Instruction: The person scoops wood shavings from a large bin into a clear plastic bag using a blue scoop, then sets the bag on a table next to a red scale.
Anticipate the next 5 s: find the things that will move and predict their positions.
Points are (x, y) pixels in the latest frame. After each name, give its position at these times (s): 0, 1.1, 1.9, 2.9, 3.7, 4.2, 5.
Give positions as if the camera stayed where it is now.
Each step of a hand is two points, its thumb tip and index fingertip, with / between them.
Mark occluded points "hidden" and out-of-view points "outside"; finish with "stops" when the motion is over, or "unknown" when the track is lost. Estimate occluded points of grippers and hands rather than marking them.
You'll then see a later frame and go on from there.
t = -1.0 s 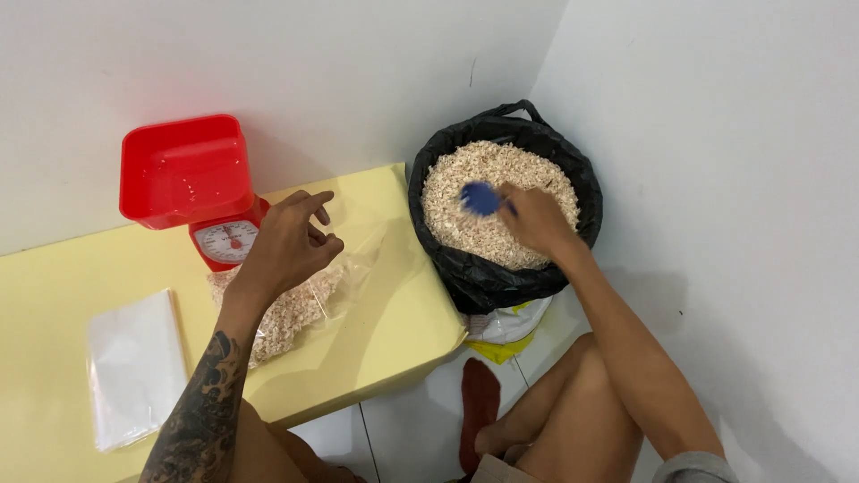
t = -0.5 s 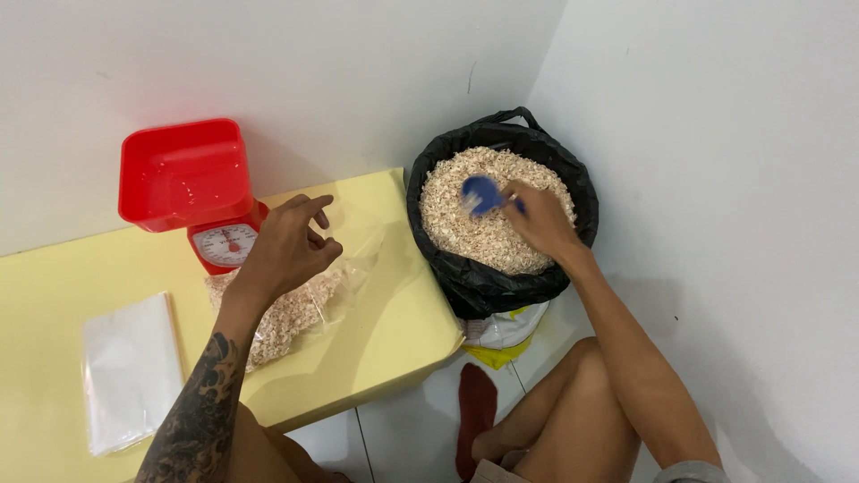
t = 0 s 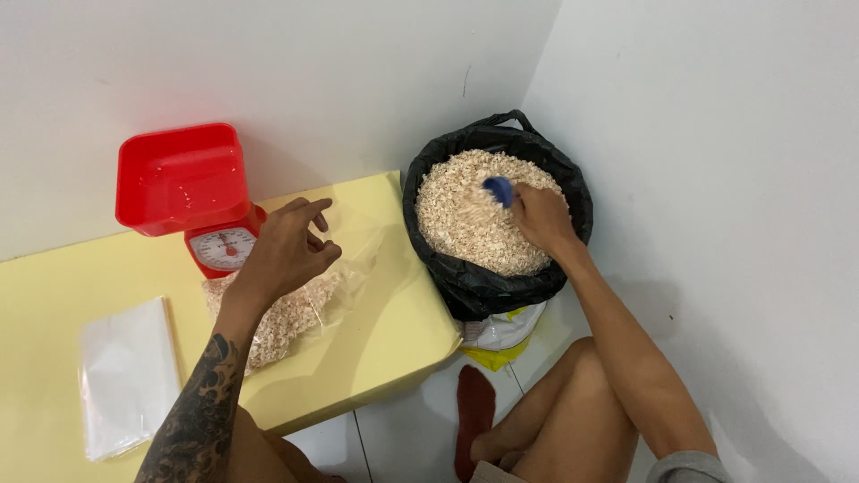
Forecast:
blue plastic scoop: (505, 193) (506, 190) (517, 186) (507, 184) (332, 235) (459, 163) (504, 207)
right hand: (516, 203)/(512, 200) (518, 202)/(515, 202) (530, 200)/(528, 193) (526, 187)/(520, 184) (373, 237)/(369, 231) (481, 172)/(472, 173) (350, 225)/(344, 191)

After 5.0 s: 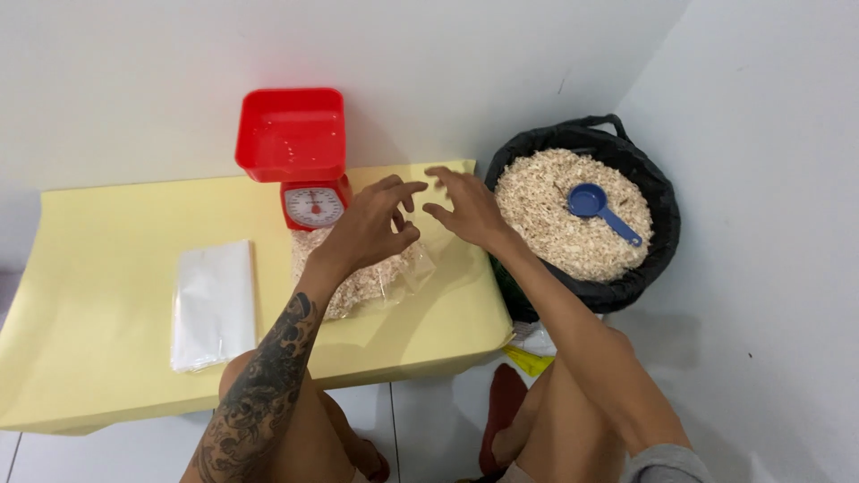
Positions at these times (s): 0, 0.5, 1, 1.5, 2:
clear plastic bag of wood shavings: (368, 272) (376, 251) (414, 230) (387, 213) (386, 202)
left hand: (406, 230)/(423, 187) (458, 299)/(425, 274) (403, 227)/(398, 222) (340, 188)/(334, 188) (328, 206)/(319, 198)
right hand: (430, 203)/(430, 169) (453, 177)/(436, 163) (504, 128)/(494, 113) (465, 165)/(483, 112) (444, 186)/(446, 185)

